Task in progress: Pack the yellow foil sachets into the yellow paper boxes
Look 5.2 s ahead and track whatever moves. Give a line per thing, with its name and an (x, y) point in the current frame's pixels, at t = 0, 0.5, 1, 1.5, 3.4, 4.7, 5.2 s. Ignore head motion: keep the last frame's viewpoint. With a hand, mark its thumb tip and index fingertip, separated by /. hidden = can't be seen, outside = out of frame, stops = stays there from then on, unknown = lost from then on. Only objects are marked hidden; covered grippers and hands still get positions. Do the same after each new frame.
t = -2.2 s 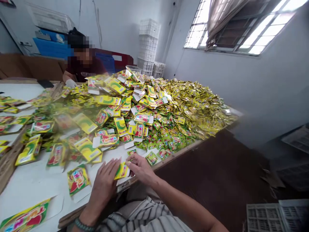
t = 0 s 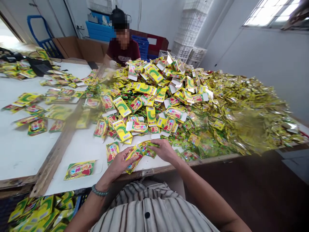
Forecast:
yellow paper box: (133, 159) (135, 162) (141, 165) (143, 163) hidden hidden hidden
bunch of yellow foil sachets: (148, 149) (153, 155) (156, 158) (152, 152) hidden hidden hidden
bunch of yellow foil sachets: hidden hidden hidden hidden (185, 144) (147, 153) (152, 149)
left hand: (138, 156)/(138, 149) (140, 156)/(139, 148) (146, 159)/(147, 152) (147, 160)/(148, 152) (150, 145)/(149, 146) (147, 152)/(146, 150) (117, 125)/(107, 127)
right hand: (149, 147)/(148, 149) (154, 152)/(155, 155) (155, 156)/(154, 157) (152, 150)/(154, 150) (190, 144)/(186, 138) (149, 152)/(149, 152) (148, 152)/(149, 152)

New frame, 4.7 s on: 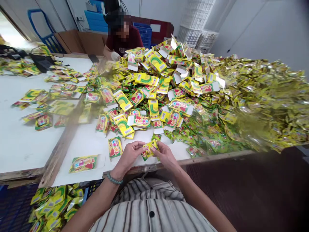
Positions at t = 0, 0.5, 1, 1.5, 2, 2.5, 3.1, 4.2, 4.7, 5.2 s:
yellow paper box: (124, 126) (124, 126) (112, 123) (140, 147) (145, 153) (146, 160) (146, 157) hidden hidden hidden
bunch of yellow foil sachets: (150, 149) (155, 145) (157, 144) (161, 131) (163, 140) (161, 146) (158, 151) hidden hidden hidden
left hand: (149, 147)/(149, 145) (118, 120)/(109, 122) (115, 126)/(112, 119) (143, 147)/(142, 140) (148, 154)/(148, 149) (149, 157)/(150, 154) (150, 154)/(150, 149) unknown
right hand: (151, 148)/(152, 148) (150, 148)/(152, 148) (154, 147)/(155, 147) (162, 132)/(163, 130) (162, 141)/(163, 140) (157, 148)/(159, 149) (154, 150)/(152, 147) (225, 127)/(247, 124) (233, 111)/(230, 114) (210, 100)/(221, 90)

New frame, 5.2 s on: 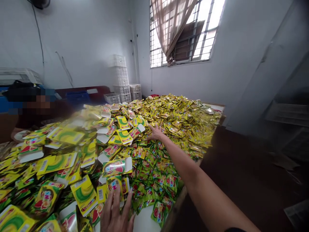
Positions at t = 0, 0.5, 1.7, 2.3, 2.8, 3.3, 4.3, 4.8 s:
bunch of yellow foil sachets: hidden (149, 146) outside outside (153, 230) outside outside outside
left hand: (135, 212)/(132, 192) (111, 195)/(119, 175) outside outside outside outside unknown
right hand: (145, 138)/(149, 126) (147, 142)/(145, 142) outside/(127, 229) outside outside/(149, 227) unknown

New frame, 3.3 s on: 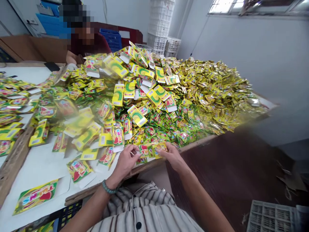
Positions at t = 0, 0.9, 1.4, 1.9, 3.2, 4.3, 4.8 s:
yellow paper box: (144, 152) (130, 157) (122, 160) (122, 162) hidden hidden hidden
bunch of yellow foil sachets: (156, 145) (134, 140) (121, 146) (124, 150) hidden hidden hidden
bunch of yellow foil sachets: hidden hidden hidden hidden (139, 139) (138, 149) (130, 153)

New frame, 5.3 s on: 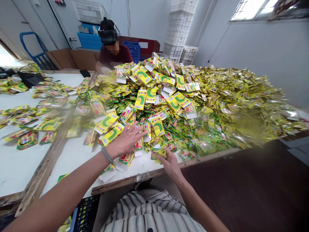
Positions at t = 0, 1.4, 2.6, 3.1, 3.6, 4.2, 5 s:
yellow paper box: hidden (147, 162) (137, 163) hidden hidden hidden hidden
yellow paper box: (157, 126) (157, 126) (157, 126) (159, 127) (144, 153) (142, 152) (149, 153)
bunch of yellow foil sachets: (159, 153) (158, 144) (143, 153) hidden hidden hidden hidden
left hand: (133, 145)/(144, 134) (148, 160)/(148, 155) (141, 159)/(139, 153) (123, 138)/(120, 136) (145, 151)/(139, 145) (140, 147)/(138, 141) (150, 148)/(143, 142)
right hand: (157, 154)/(158, 152) (155, 148)/(155, 139) (142, 155)/(143, 149) (161, 128)/(163, 128) (155, 141)/(158, 139) (159, 141)/(161, 140) (154, 144)/(157, 145)

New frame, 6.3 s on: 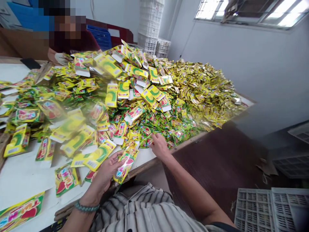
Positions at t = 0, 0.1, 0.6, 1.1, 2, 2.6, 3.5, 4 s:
yellow paper box: (125, 165) (125, 165) (125, 168) (121, 168) (61, 148) (14, 132) stops
yellow paper box: (100, 155) (100, 155) (100, 155) (100, 155) (100, 155) (100, 155) (99, 148) (104, 145)
green foil sachet: (149, 140) (150, 142) (135, 153) (130, 154) hidden hidden hidden hidden
bunch of yellow foil sachets: hidden hidden hidden hidden (134, 136) (135, 146) (135, 150) (135, 144)
left hand: (130, 159)/(126, 151) (130, 158)/(126, 151) (129, 161)/(129, 153) (125, 159)/(126, 151) (51, 128)/outside (121, 155)/(122, 150) (115, 152)/(110, 147) (108, 148)/(109, 139)
right hand: (152, 142)/(151, 139) (153, 143)/(152, 142) (135, 149)/(134, 152) (131, 153)/(132, 153) (133, 139)/(135, 137) (137, 147)/(136, 147) (134, 151)/(135, 149) (136, 145)/(137, 143)

